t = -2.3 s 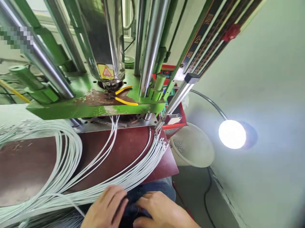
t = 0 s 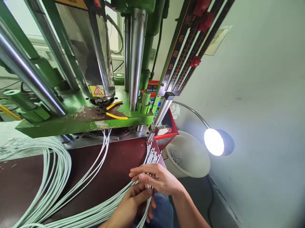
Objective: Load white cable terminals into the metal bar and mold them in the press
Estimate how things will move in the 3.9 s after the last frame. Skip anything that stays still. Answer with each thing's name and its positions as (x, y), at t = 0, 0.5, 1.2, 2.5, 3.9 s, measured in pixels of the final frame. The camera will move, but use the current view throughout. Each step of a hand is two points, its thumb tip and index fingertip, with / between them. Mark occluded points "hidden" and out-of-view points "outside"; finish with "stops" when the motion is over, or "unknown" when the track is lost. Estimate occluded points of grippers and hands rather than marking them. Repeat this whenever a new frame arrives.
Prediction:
flat metal terminal bar: (116, 135) (116, 135) (111, 145) (143, 160) (143, 165)
bunch of white cables with metal terminals: (148, 199) (137, 197) (124, 200) (136, 202) (141, 205)
left hand: (154, 189)/(155, 203) (140, 182)/(144, 188) (129, 181)/(131, 179) (145, 184)/(142, 199) (151, 190)/(149, 203)
right hand: (140, 179)/(129, 175) (130, 182)/(125, 175) (121, 150)/(122, 146) (146, 165)/(141, 173) (144, 176)/(144, 178)

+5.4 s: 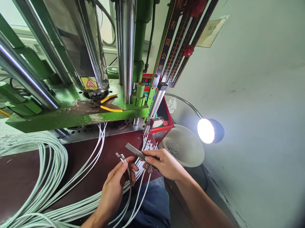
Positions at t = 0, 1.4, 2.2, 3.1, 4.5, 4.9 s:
flat metal terminal bar: (139, 155) (135, 154) (135, 156) (149, 142) (148, 147) (143, 145)
bunch of white cables with metal terminals: (135, 190) (136, 188) (138, 188) (138, 177) (138, 186) (137, 182)
left hand: (128, 163)/(134, 160) (138, 164)/(136, 176) (138, 164)/(138, 175) (132, 179)/(126, 190) (121, 163)/(126, 164) (129, 163)/(130, 161)
right hand: (144, 159)/(136, 158) (141, 158)/(134, 153) (142, 159)/(134, 153) (154, 146)/(147, 142) (148, 158)/(143, 151) (144, 156)/(139, 151)

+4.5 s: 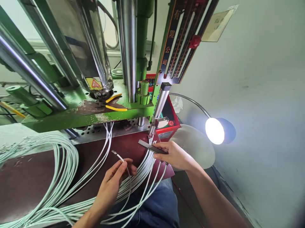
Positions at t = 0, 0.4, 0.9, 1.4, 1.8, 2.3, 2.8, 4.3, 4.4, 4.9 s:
flat metal terminal bar: (152, 148) (148, 146) (141, 149) (139, 151) (139, 152) (141, 151) (137, 146) (123, 147) stops
flat metal terminal bar: hidden hidden hidden (105, 114) (105, 114) (105, 114) (105, 114) hidden hidden (90, 122)
bunch of white cables with metal terminals: (143, 187) (142, 182) (141, 182) (142, 182) (141, 183) (143, 183) (139, 175) (135, 166) stops
bunch of four white cables: (104, 151) (104, 151) (104, 151) (104, 151) (104, 151) (104, 151) (104, 151) (96, 133) (94, 133) (77, 144)
left hand: (127, 164)/(131, 164) (135, 164)/(136, 162) (137, 159)/(139, 161) (140, 159)/(138, 177) (141, 158)/(136, 175) (142, 161)/(136, 172) (135, 182)/(135, 186) (109, 123)/(112, 124) (109, 122)/(112, 124) (98, 133)/(103, 135)
right hand: (153, 158)/(148, 152) (149, 156)/(144, 152) (143, 160)/(136, 155) (142, 160)/(135, 157) (140, 161)/(133, 152) (144, 161)/(135, 152) (144, 154)/(134, 151) unknown

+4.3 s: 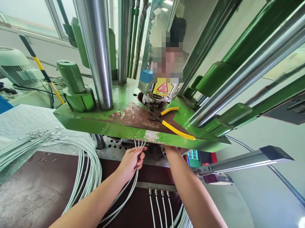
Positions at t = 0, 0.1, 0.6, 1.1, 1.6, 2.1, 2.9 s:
flat metal terminal bar: hidden hidden (141, 158) (147, 173) (138, 174) (137, 161) (141, 162)
bunch of white cables with metal terminals: (161, 210) (161, 210) (161, 210) (161, 210) (161, 210) (161, 210) (158, 224)
bunch of four white cables: (136, 166) (135, 166) (135, 199) (129, 227) outside hidden hidden
left hand: (145, 148)/(146, 149) (145, 147)/(146, 149) (142, 172)/(147, 177) (139, 184)/(147, 188) (139, 215)/(142, 219) outside outside

